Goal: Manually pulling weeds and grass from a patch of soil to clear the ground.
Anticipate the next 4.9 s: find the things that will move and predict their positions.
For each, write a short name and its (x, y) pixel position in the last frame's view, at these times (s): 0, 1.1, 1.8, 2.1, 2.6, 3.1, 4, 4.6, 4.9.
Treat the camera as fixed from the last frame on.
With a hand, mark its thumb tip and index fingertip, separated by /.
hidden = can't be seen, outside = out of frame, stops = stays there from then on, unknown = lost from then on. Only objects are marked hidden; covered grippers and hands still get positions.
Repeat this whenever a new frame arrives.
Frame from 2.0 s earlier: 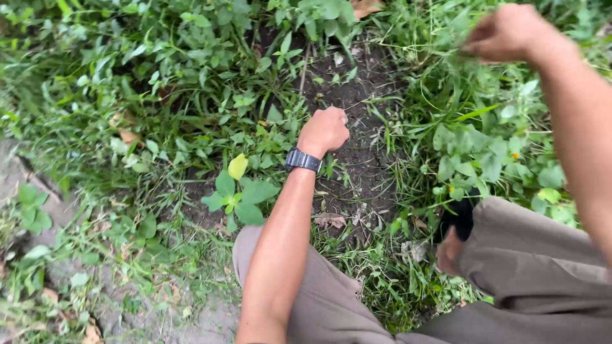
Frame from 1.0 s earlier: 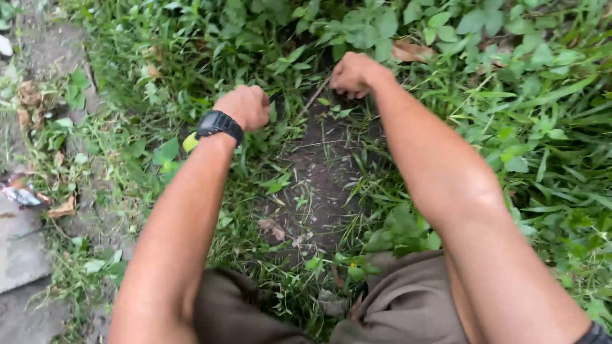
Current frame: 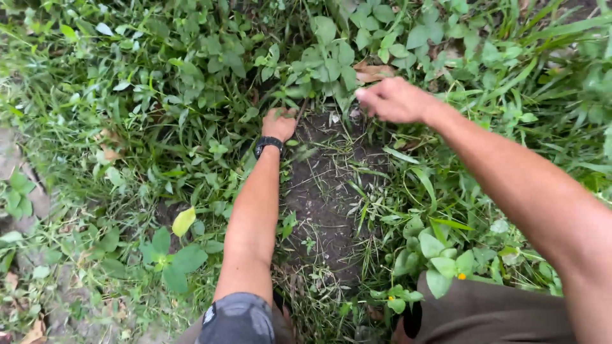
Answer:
small leafy weed with long stem: (285, 96) (352, 73) hidden hidden hidden hidden hidden hidden hidden
left hand: (294, 110)/(291, 118) (364, 76)/(335, 62) (268, 132)/(254, 133) (265, 138)/(259, 141) (309, 114)/(309, 120) (270, 128)/(260, 121) (276, 151)/(275, 157) (261, 121)/(239, 131) (277, 129)/(256, 133)
right hand: (357, 96)/(362, 109) (345, 101)/(337, 112) (369, 90)/(366, 74) (327, 132)/(322, 128) (303, 105)/(293, 112) (423, 65)/(455, 51) (334, 150)/(333, 146) (471, 46)/(475, 37) (416, 77)/(419, 68)

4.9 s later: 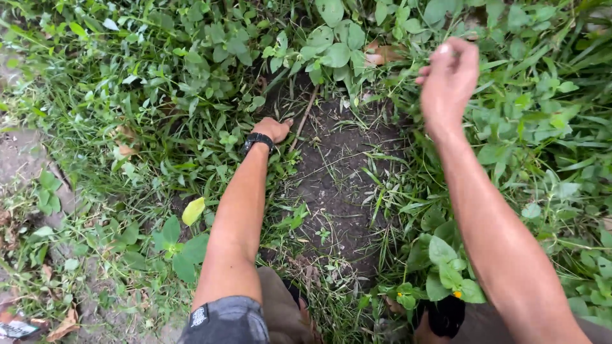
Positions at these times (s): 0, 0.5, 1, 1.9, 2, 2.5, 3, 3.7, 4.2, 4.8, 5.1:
clump of long grass blades: hidden (292, 157) (374, 108) hidden hidden hidden hidden hidden hidden hidden hidden
handful of grass stems: hidden hidden hidden hidden hidden hidden (415, 60) (503, 99) (474, 38) hidden hidden
left hand: (292, 120)/(271, 125) (290, 144)/(288, 147) (274, 114)/(267, 113) (269, 133)/(260, 138) (280, 137)/(274, 151) (388, 63)/(393, 63) (349, 69)/(343, 88) (328, 114)/(318, 125) (354, 116)/(356, 110) (384, 133)/(371, 143) (416, 173)/(393, 180)
right hand: (443, 51)/(445, 41) (328, 130)/(328, 117) (385, 86)/(389, 64) (380, 93)/(381, 88) (357, 94)/(354, 82) (374, 58)/(361, 54) (442, 50)/(442, 41) (546, 108)/(566, 120) (490, 55)/(483, 31) (421, 135)/(423, 126) (425, 132)/(430, 128)

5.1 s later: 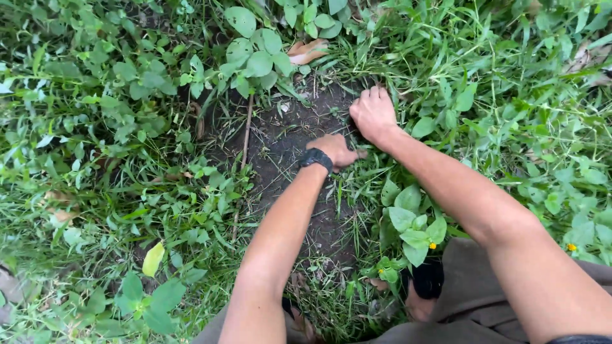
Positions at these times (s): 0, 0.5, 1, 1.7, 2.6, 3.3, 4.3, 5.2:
small grass tuft: hidden hidden (364, 162) (300, 79) hidden hidden hidden hidden
bunch of thin grass blades: hidden hidden hidden (318, 111) (318, 125) hidden hidden hidden
left hand: (362, 152)/(344, 164) (369, 161)/(358, 159) (362, 158)/(356, 167) (314, 84)/(300, 65) (287, 122)/(276, 137) (300, 109)/(302, 120) (236, 112)/(236, 124) (249, 114)/(251, 106)
right hand: (362, 112)/(366, 107) (358, 113)/(364, 114) (344, 96)/(353, 78) (321, 122)/(325, 129) (306, 86)/(301, 99) (305, 117)/(302, 122) (327, 99)/(331, 94) (310, 112)/(313, 110)

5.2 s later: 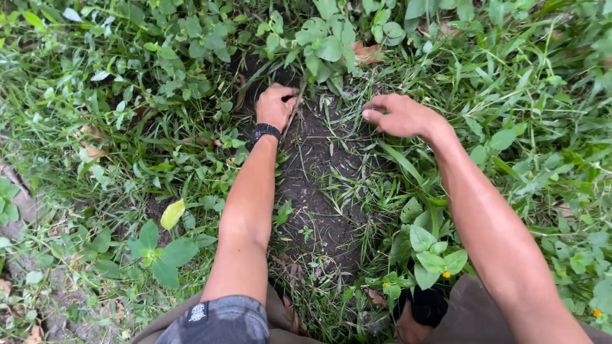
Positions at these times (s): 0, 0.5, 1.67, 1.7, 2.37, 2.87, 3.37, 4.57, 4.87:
grass tuft with roots: hidden hidden (244, 71) (243, 73) (364, 72) hidden hidden hidden hidden
left hand: (295, 101)/(299, 93) (298, 98)/(291, 101) (240, 83)/(232, 83) (241, 83)/(235, 92) (356, 68)/(349, 56) (378, 147)/(368, 153) (360, 179)/(341, 175) (366, 206)/(364, 190) (370, 193)/(370, 185)
right hand: (364, 114)/(364, 112) (339, 115)/(337, 98) (417, 98)/(409, 89) (415, 98)/(407, 89) (388, 63)/(379, 62) (376, 102)/(366, 94) (427, 131)/(432, 137) (380, 194)/(386, 194) (396, 142)/(413, 151)

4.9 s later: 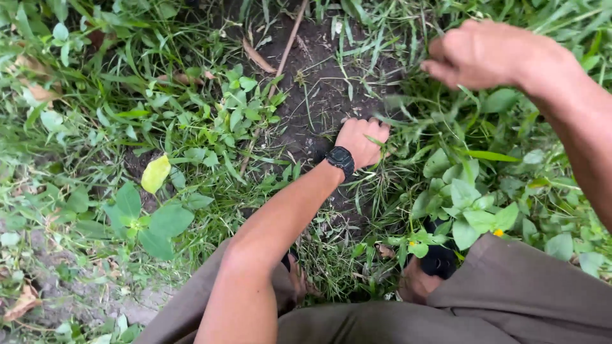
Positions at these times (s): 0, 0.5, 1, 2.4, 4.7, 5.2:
left hand: (378, 143)/(379, 134) (386, 182)/(378, 183) (356, 163)/(345, 149) (345, 170)/(345, 148) unknown
right hand: (423, 81)/(442, 92) (390, 153)/(408, 139) (376, 148)/(389, 148) (378, 141)/(388, 136) outside outside

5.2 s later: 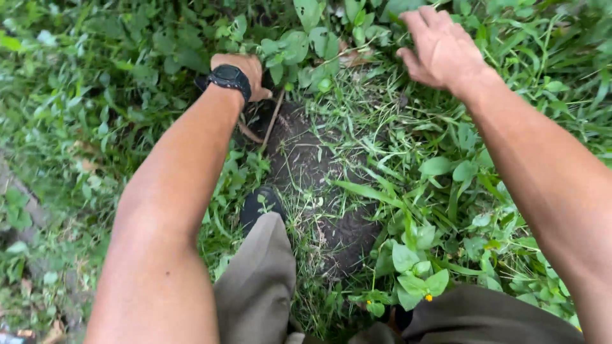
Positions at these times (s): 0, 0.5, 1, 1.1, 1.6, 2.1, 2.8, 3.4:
broad-leaved weed plant: (306, 46) (393, 0) outside outside outside outside hidden hidden
left hand: (274, 99)/(251, 70) (359, 30)/(361, 34) (322, 12)/(323, 16) (274, 28)/(276, 35) (288, 63)/(280, 55) (290, 62)/(291, 68) (292, 61)/(299, 43) (295, 59)/(284, 74)
right hand: (401, 57)/(402, 23) (351, 118)/(337, 95) (346, 70)/(344, 45) (350, 69)/(354, 47) (349, 65)/(352, 70) (321, 78)/(291, 52) (335, 82)/(315, 61) (327, 75)/(306, 51)

